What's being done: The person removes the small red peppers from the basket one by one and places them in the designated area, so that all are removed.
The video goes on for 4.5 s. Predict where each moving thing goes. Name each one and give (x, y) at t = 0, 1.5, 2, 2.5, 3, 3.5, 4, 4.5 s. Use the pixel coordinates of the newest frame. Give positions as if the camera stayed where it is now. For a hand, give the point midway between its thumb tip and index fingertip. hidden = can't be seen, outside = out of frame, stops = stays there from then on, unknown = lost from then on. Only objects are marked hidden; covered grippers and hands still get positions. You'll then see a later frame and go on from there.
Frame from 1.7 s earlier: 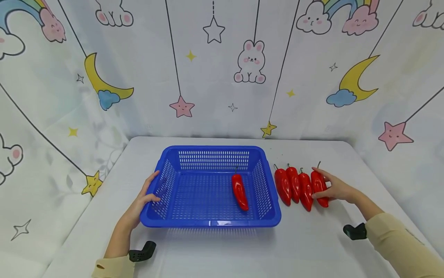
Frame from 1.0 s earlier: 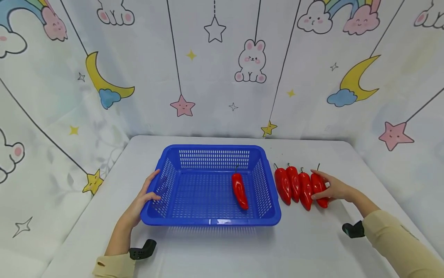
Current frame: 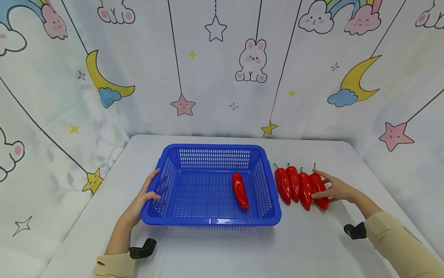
right hand: (316, 184) (316, 177) (314, 172) (310, 169) (304, 168) (299, 165) (293, 164) (283, 163)

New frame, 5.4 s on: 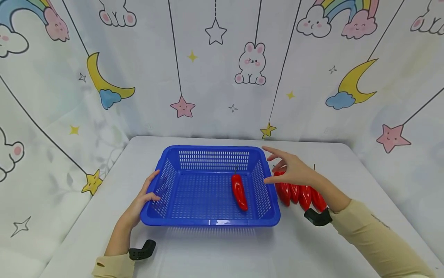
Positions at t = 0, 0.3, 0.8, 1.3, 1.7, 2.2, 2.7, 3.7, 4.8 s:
right hand: (266, 164) (259, 165) (251, 168) (246, 170) (244, 170) (241, 171) (238, 174) (235, 182) (231, 193)

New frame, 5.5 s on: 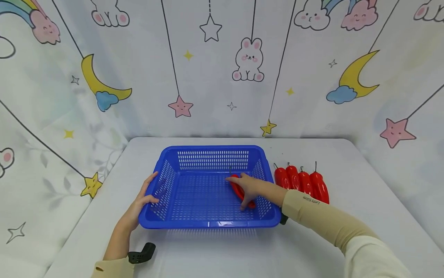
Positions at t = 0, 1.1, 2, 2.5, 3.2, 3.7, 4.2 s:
small red pepper: (241, 192) (238, 186) (242, 179) (244, 177) (250, 173) (254, 171) (258, 170)
right hand: (233, 195) (230, 185) (234, 176) (237, 173) (242, 170) (245, 168) (249, 165)

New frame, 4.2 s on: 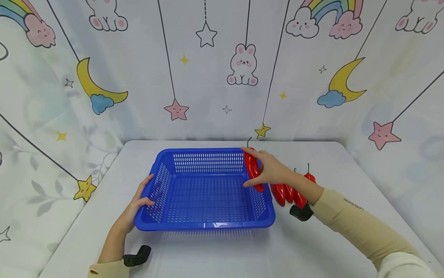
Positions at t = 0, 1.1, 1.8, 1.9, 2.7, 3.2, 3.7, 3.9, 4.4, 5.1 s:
small red pepper: (253, 170) (272, 165) (280, 162) (282, 161) (293, 162) (301, 163) (309, 165) (312, 166) (317, 168) (321, 170)
right hand: (244, 166) (264, 159) (274, 157) (276, 157) (288, 158) (296, 159) (304, 160) (307, 160) (313, 162) (317, 164)

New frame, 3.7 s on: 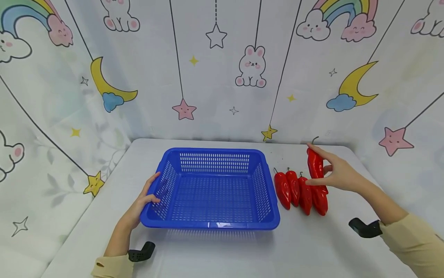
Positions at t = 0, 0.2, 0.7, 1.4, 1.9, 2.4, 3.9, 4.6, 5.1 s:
small red pepper: (316, 169) (319, 170) (324, 172) (328, 175) (331, 175) (334, 177) (334, 184) (332, 188) (331, 192)
right hand: (311, 164) (314, 164) (320, 166) (324, 169) (326, 170) (330, 172) (330, 178) (327, 182) (326, 187)

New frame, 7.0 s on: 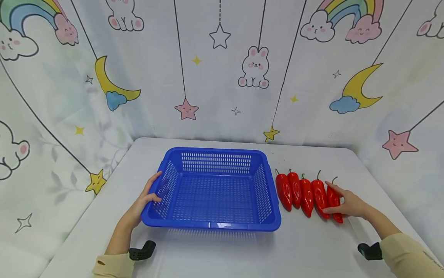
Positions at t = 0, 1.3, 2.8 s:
left hand: (160, 186) (155, 178) (155, 161)
right hand: (329, 199) (334, 190) (329, 174)

